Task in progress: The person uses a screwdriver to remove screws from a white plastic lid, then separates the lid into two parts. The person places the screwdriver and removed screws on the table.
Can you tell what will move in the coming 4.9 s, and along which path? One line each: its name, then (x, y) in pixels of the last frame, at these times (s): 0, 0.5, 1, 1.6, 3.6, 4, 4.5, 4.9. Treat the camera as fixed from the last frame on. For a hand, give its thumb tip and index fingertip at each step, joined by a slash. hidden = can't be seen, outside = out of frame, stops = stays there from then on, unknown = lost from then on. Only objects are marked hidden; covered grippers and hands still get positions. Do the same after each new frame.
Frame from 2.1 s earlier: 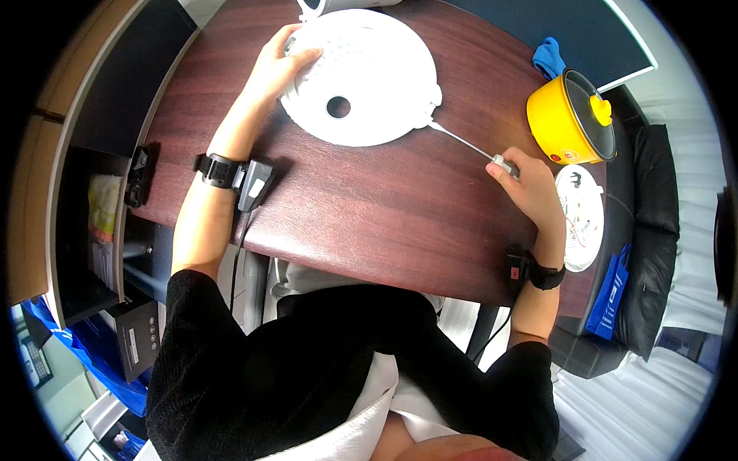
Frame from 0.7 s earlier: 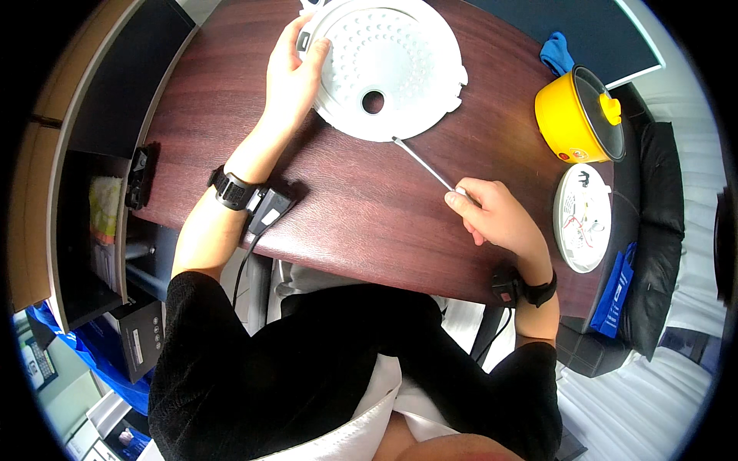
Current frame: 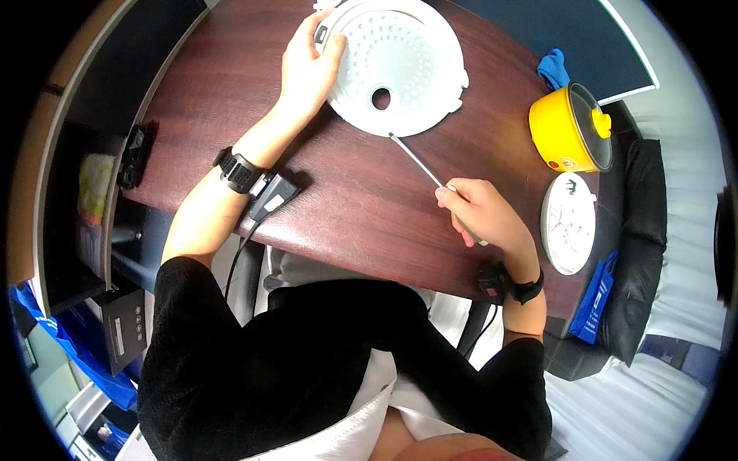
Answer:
round white plastic cooker lid: (390, 65) (389, 65) (390, 65) (393, 64) (377, 58) (400, 78) (393, 69) (396, 68)
screwdriver with grey handle: (443, 188) (440, 191) (444, 189) (451, 185) (440, 163) (438, 173) (434, 187) (432, 188)
left hand: (342, 37)/(331, 14) (344, 36)/(332, 14) (346, 39)/(333, 18) (356, 32)/(353, 23) (328, 45)/(328, 51) (351, 55)/(347, 55) (347, 44)/(340, 44) (349, 44)/(342, 46)
right hand: (441, 193)/(448, 212) (439, 195)/(453, 221) (444, 192)/(451, 217) (448, 181)/(462, 208) (434, 168)/(441, 190) (431, 179)/(442, 201) (429, 193)/(443, 214) (428, 193)/(441, 217)

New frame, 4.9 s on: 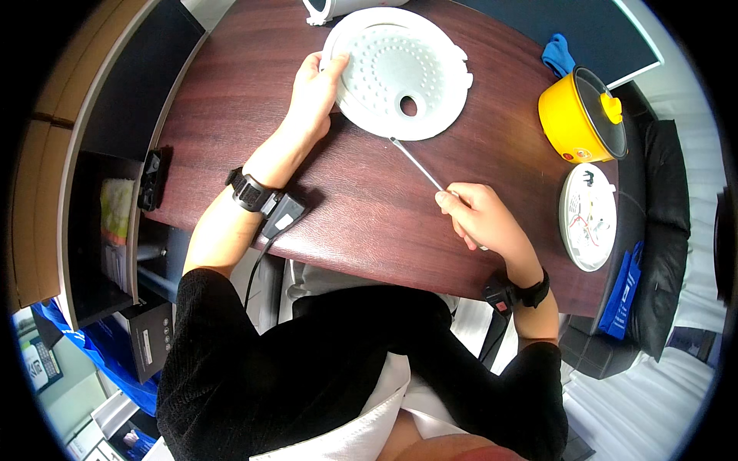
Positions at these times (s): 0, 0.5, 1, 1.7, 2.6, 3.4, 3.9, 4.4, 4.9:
round white plastic cooker lid: (395, 73) (404, 74) (402, 73) (413, 90) (402, 73) (396, 65) (396, 63) (393, 66) (419, 167)
screwdriver with grey handle: (443, 191) (449, 191) (447, 187) (439, 192) (447, 181) (444, 181) (464, 175) (515, 150) (537, 141)
left hand: (345, 55)/(340, 56) (344, 56)/(354, 62) (336, 58)/(354, 62) (345, 62)/(357, 66) (338, 65)/(350, 66) (343, 73)/(348, 70) (356, 66)/(361, 67) (349, 62)/(348, 57) (370, 106)/(385, 105)
right hand: (439, 197)/(454, 220) (446, 193)/(457, 219) (442, 192)/(457, 212) (435, 198)/(453, 214) (443, 189)/(456, 210) (437, 185)/(451, 209) (463, 176)/(476, 203) (505, 152)/(513, 178) (528, 144)/(508, 141)

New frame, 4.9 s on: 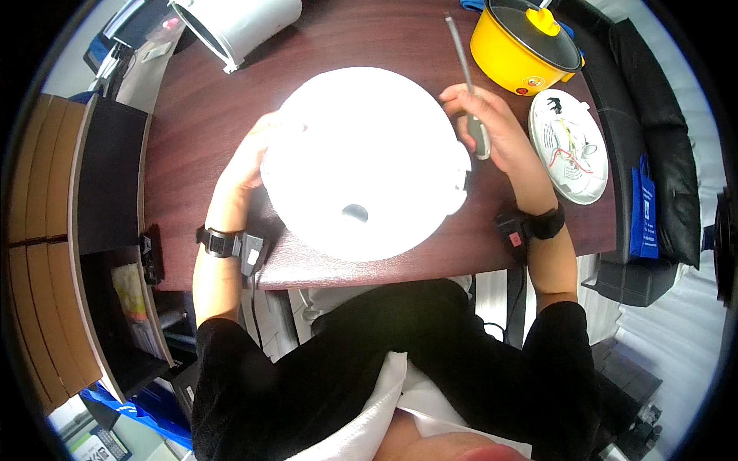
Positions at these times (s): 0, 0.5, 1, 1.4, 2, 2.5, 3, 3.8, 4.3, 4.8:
round white plastic cooker lid: (364, 164) (376, 106) (356, 85) (347, 102) (328, 94) (307, 88) (313, 85) (316, 82) (310, 81) (329, 107)
screwdriver with grey handle: (470, 90) (481, 93) (451, 105) (446, 107) (422, 126) (436, 150) (440, 148) (420, 141) (417, 136) (458, 88)
left hand: (292, 129)/(312, 120) (281, 92)/(306, 88) (319, 123)/(314, 90) (276, 103)/(304, 94) (261, 109)/(289, 92) (252, 114)/(270, 96) (259, 113)/(278, 101) (261, 100)/(284, 89) (262, 102)/(281, 90) (262, 110)/(279, 102)
right hand: (460, 97)/(443, 102) (454, 95)/(446, 98) (434, 109)/(429, 118) (428, 115)/(425, 130) (421, 133)/(425, 148) (436, 158)/(448, 162) (437, 155)/(457, 158) (424, 140)/(462, 165) (427, 143)/(460, 162) (463, 85)/(486, 103)

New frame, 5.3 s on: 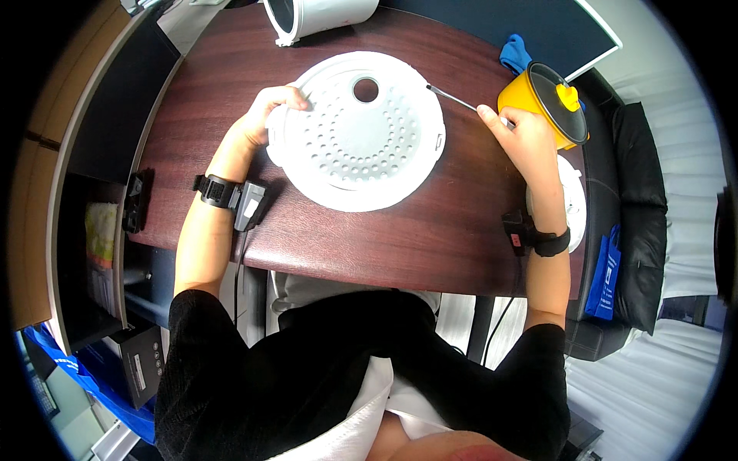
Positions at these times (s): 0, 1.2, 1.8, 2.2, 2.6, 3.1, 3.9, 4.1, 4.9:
round white plastic cooker lid: (360, 130) (364, 85) (359, 83) (362, 84) (361, 83) (360, 91) (361, 97) (347, 100) (338, 106)
screwdriver with grey handle: (479, 111) (461, 109) (486, 123) (490, 123) (490, 125) (491, 131) (487, 126) (474, 128) (442, 114)
left hand: (299, 106)/(307, 106) (317, 72)/(322, 58) (310, 74)/(303, 51) (312, 79)/(304, 50) (309, 79)/(305, 55) (323, 88)/(323, 60) (309, 79)/(307, 54) (301, 74)/(303, 60) (303, 79)/(308, 69)
right hand: (482, 111)/(503, 131) (461, 112)/(456, 123) (489, 130)/(502, 138) (495, 129)/(505, 140) (493, 130)/(506, 139) (495, 136)/(516, 144) (492, 133)/(517, 131) (478, 135)/(499, 139) (447, 121)/(471, 124)

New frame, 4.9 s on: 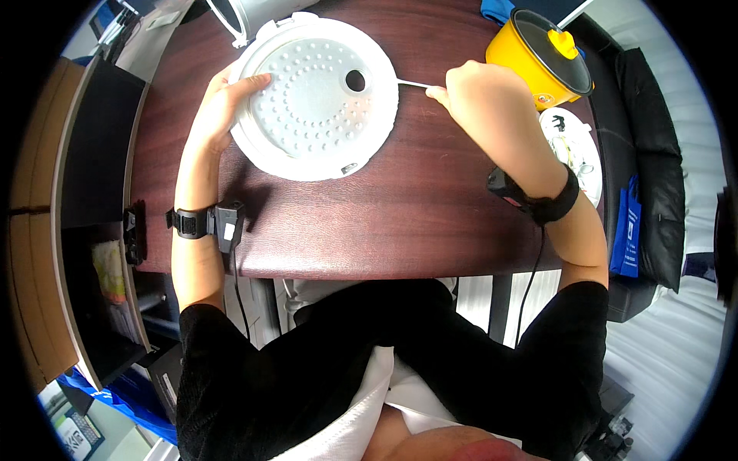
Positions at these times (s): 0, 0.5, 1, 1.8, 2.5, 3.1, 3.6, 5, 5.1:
round white plastic cooker lid: (314, 98) (314, 99) (312, 99) (310, 100) (305, 47) (308, 92) (321, 121) (322, 95) (322, 96)
screwdriver with grey handle: (428, 86) (413, 80) (418, 80) (410, 82) (451, 59) (466, 110) (446, 141) (440, 136) (440, 136)
left hand: (269, 78)/(274, 66) (270, 76)/(278, 71) (270, 76)/(278, 80) (267, 78)/(277, 81) (253, 68)/(246, 48) (229, 59)/(259, 74) (310, 87)/(306, 80) (300, 73)/(295, 71) (299, 73)/(296, 75)
right hand: (434, 93)/(462, 92) (419, 81)/(461, 82) (424, 83)/(466, 87) (421, 79)/(457, 80) (437, 65)/(463, 64) (451, 127)/(477, 109) (446, 154)/(453, 157) (450, 149)/(453, 155) (450, 149)/(453, 155)

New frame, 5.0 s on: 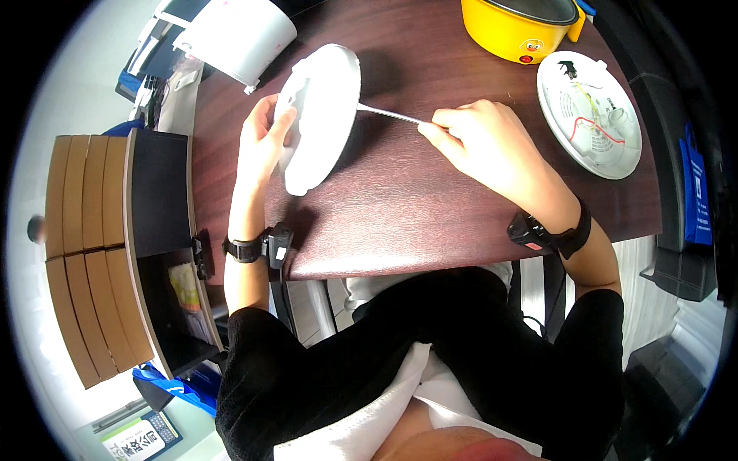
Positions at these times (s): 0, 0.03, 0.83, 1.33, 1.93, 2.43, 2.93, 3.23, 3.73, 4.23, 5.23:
round white plastic cooker lid: (319, 116) (320, 117) (342, 122) (346, 127) (333, 127) (335, 128) (324, 113) (323, 116) (336, 139) (340, 141) (351, 127)
screwdriver with grey handle: (420, 122) (420, 122) (435, 136) (430, 108) (422, 117) (426, 113) (428, 110) (428, 114) (434, 148) (418, 158) (424, 166)
left hand: (290, 106)/(291, 103) (290, 106)/(293, 106) (305, 91)/(314, 109) (321, 94)/(328, 107) (310, 98)/(317, 106) (316, 107)/(317, 105) (321, 93)/(308, 109) (322, 93)/(308, 106) (318, 111)/(323, 117) (329, 110)/(330, 121) (353, 118)/(343, 113)
right hand: (432, 132)/(443, 136) (432, 132)/(443, 136) (415, 116)/(422, 147) (431, 114)/(438, 128) (421, 126)/(436, 140) (427, 126)/(435, 137) (438, 124)/(439, 123) (431, 126)/(444, 129) (437, 159)/(461, 171) (421, 170)/(448, 174) (431, 169)/(468, 170)

